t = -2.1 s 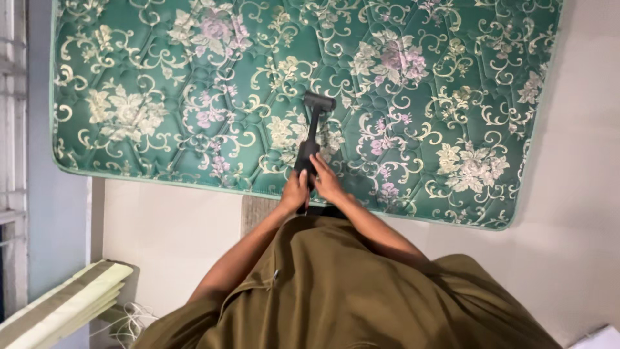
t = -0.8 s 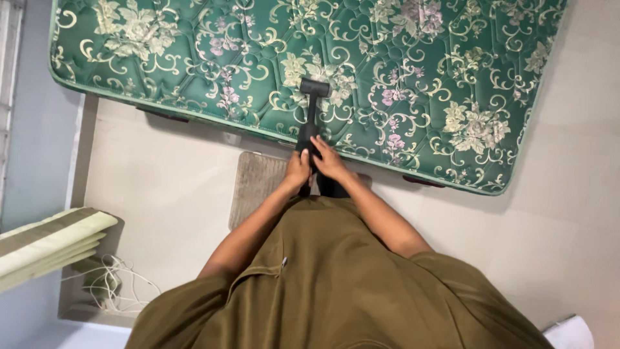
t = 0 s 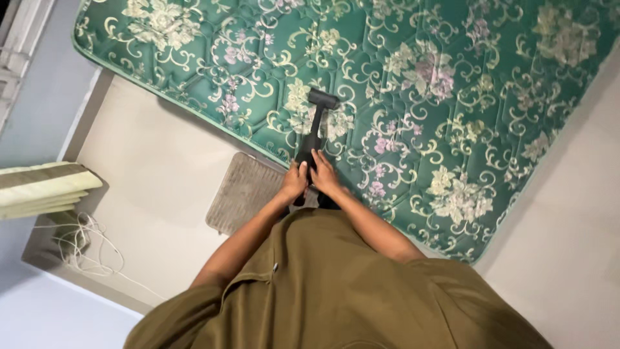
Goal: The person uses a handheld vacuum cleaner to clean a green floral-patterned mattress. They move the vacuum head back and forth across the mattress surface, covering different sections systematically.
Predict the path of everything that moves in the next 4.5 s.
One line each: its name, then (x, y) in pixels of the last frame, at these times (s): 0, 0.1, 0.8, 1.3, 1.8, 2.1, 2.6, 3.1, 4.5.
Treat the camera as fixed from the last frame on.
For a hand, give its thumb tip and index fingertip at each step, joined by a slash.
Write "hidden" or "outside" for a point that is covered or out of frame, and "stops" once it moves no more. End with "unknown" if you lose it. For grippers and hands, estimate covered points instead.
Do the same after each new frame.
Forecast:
black handheld vacuum cleaner: (311, 144) (312, 136) (309, 142) (295, 122) (297, 143) (313, 184) (330, 162) (367, 191) (370, 186)
left hand: (304, 160)/(302, 165) (307, 151)/(306, 158) (310, 163)/(307, 167) (297, 137)/(301, 146) (297, 153)/(301, 161) (318, 199)/(319, 204) (331, 173)/(334, 178) (374, 206)/(367, 208) (376, 207)/(372, 211)
right hand: (310, 166)/(313, 145) (312, 157)/(314, 136) (318, 168)/(314, 147) (304, 139)/(297, 122) (303, 156)/(298, 139) (322, 199)/(317, 182) (335, 174)/(336, 159) (375, 208)/(373, 192) (377, 207)/(376, 190)

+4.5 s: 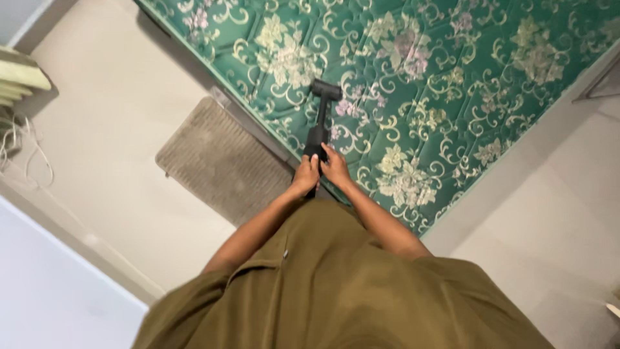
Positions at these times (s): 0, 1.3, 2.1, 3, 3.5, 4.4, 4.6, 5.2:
black handheld vacuum cleaner: (317, 137) (288, 68) (264, 13) outside outside outside outside outside
left hand: (316, 158)/(313, 164) (282, 77)/(278, 89) (254, 13)/(255, 30) outside outside outside outside outside
right hand: (318, 161)/(322, 143) (285, 88)/(292, 72) (261, 35)/(268, 17) outside outside outside outside outside

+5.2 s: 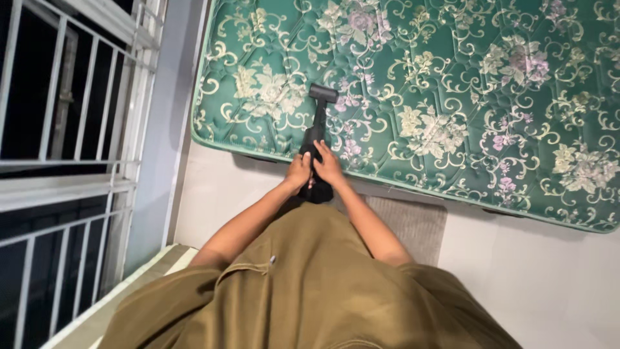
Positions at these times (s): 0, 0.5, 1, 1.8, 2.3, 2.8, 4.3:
black handheld vacuum cleaner: (314, 138) (289, 142) (270, 120) (262, 129) (284, 76) (267, 94) (260, 64)
left hand: (308, 151)/(309, 160) (280, 149)/(278, 158) (261, 127)/(265, 140) (232, 123)/(250, 113) (256, 58)/(280, 58) (238, 92)/(263, 97) (253, 46)/(259, 75)
right hand: (314, 160)/(316, 139) (285, 155)/(290, 138) (269, 137)/(263, 141) (250, 147)/(260, 142) (263, 77)/(270, 76) (252, 89)/(259, 89) (241, 31)/(250, 47)

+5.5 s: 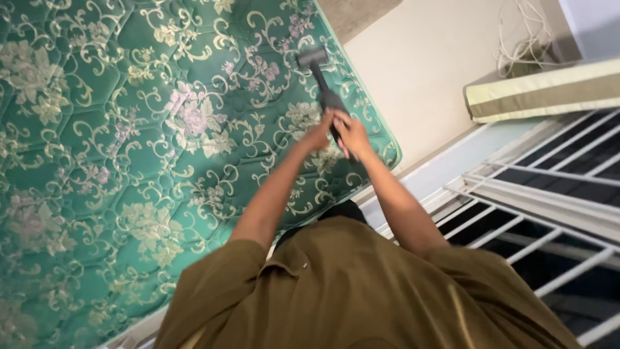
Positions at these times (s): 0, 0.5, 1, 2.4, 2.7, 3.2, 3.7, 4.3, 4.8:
black handheld vacuum cleaner: (331, 102) (326, 155) (314, 157) (341, 204) (347, 207) (353, 218) (325, 220) (309, 221) (302, 191)
left hand: (322, 139)/(328, 110) (320, 193)/(325, 161) (301, 179)/(312, 155) (310, 219)/(336, 205) (312, 220)/(341, 207) (322, 227)/(349, 217) (302, 236)/(323, 219) (284, 238)/(306, 221) (286, 210)/(299, 188)
right hand: (335, 121)/(329, 112) (326, 176)/(325, 165) (309, 174)/(310, 165) (335, 225)/(339, 215) (341, 225)/(345, 215) (349, 235)/(353, 225) (318, 244)/(321, 234) (309, 243)/(309, 230) (297, 209)/(297, 198)

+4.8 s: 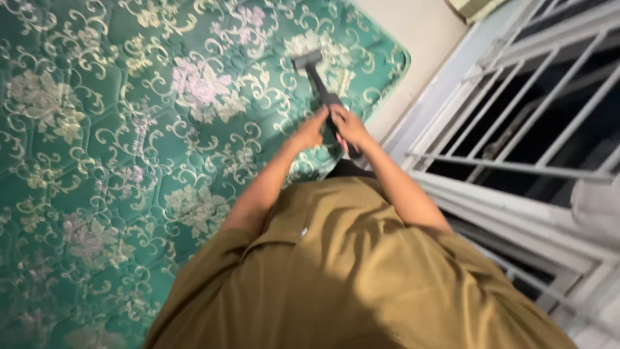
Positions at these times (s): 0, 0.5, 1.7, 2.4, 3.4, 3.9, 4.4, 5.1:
black handheld vacuum cleaner: (330, 102) (308, 43) outside (298, 20) (274, 98) (282, 192) (276, 197) (260, 166)
left hand: (320, 133)/(326, 105) (304, 85)/(306, 53) (284, 23)/outside (307, 76)/(300, 40) (278, 133)/(273, 101) (271, 223)/(279, 194) (268, 222)/(277, 198) (263, 197)/(263, 169)
right hand: (333, 114)/(328, 107) (312, 54)/(308, 49) outside (306, 32)/(300, 29) (276, 112)/(273, 106) (284, 208)/(282, 197) (280, 212)/(278, 202) (264, 184)/(263, 173)

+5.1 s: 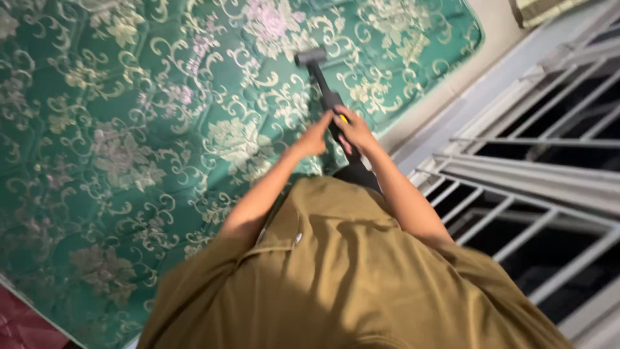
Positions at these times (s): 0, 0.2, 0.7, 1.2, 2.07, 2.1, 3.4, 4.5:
black handheld vacuum cleaner: (331, 103) (333, 96) (313, 51) outside (304, 19) (313, 31) (326, 54) (295, 138)
left hand: (321, 140)/(330, 110) (324, 142)/(330, 110) (309, 95)/(312, 62) (284, 38)/(272, 5) (305, 75)/(304, 37) (310, 85)/(311, 47) (324, 98)/(323, 65) (299, 169)/(296, 139)
right hand: (336, 119)/(334, 110) (339, 115)/(336, 105) (321, 64)/(317, 56) outside (311, 38)/(310, 32) (319, 50)/(318, 44) (334, 57)/(327, 56) (296, 152)/(290, 147)

